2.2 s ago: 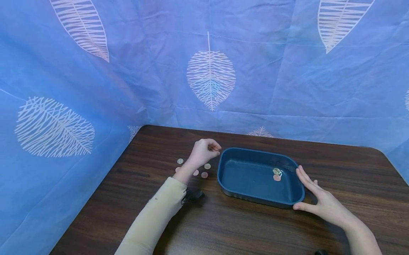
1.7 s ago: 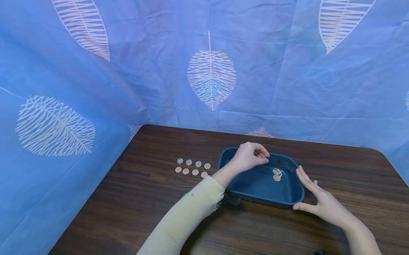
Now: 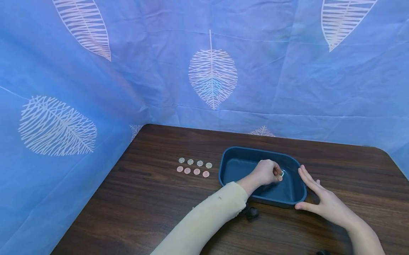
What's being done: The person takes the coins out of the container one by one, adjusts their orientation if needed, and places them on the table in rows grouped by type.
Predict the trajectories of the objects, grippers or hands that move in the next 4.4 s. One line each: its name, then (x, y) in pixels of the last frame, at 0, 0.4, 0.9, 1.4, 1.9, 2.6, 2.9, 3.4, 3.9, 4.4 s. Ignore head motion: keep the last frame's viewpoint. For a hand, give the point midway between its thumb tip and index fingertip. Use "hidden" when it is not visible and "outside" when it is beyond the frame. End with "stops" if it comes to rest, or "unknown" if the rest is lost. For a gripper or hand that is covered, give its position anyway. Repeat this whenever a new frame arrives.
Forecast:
copper coin: (279, 178) (279, 178) (279, 180) (280, 182) (278, 184) (275, 187) (279, 188) (282, 189) (281, 192) hidden
left hand: (287, 178) (286, 178) (285, 180) (286, 183) (285, 185) (284, 187) (284, 188) (287, 191) (286, 193) (292, 183)

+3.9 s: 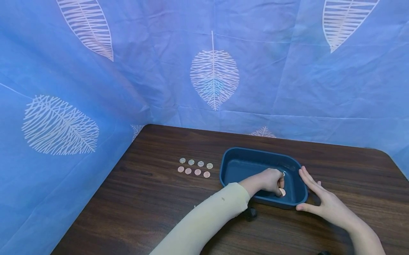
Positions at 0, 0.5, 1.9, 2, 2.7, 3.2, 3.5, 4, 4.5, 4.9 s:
copper coin: (282, 192) hidden (217, 176) stops
left hand: (287, 193) (293, 184) (221, 174) (222, 174) (225, 160) (253, 158) (287, 164) (297, 171) (289, 174) (288, 176)

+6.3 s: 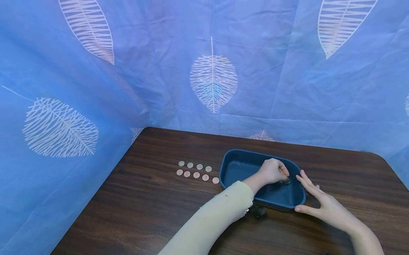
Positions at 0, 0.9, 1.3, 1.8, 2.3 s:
pale gold coin: (287, 181) (230, 151) (220, 159) (216, 168) (217, 171)
left hand: (293, 178) (235, 149) (224, 157) (220, 165) (220, 164)

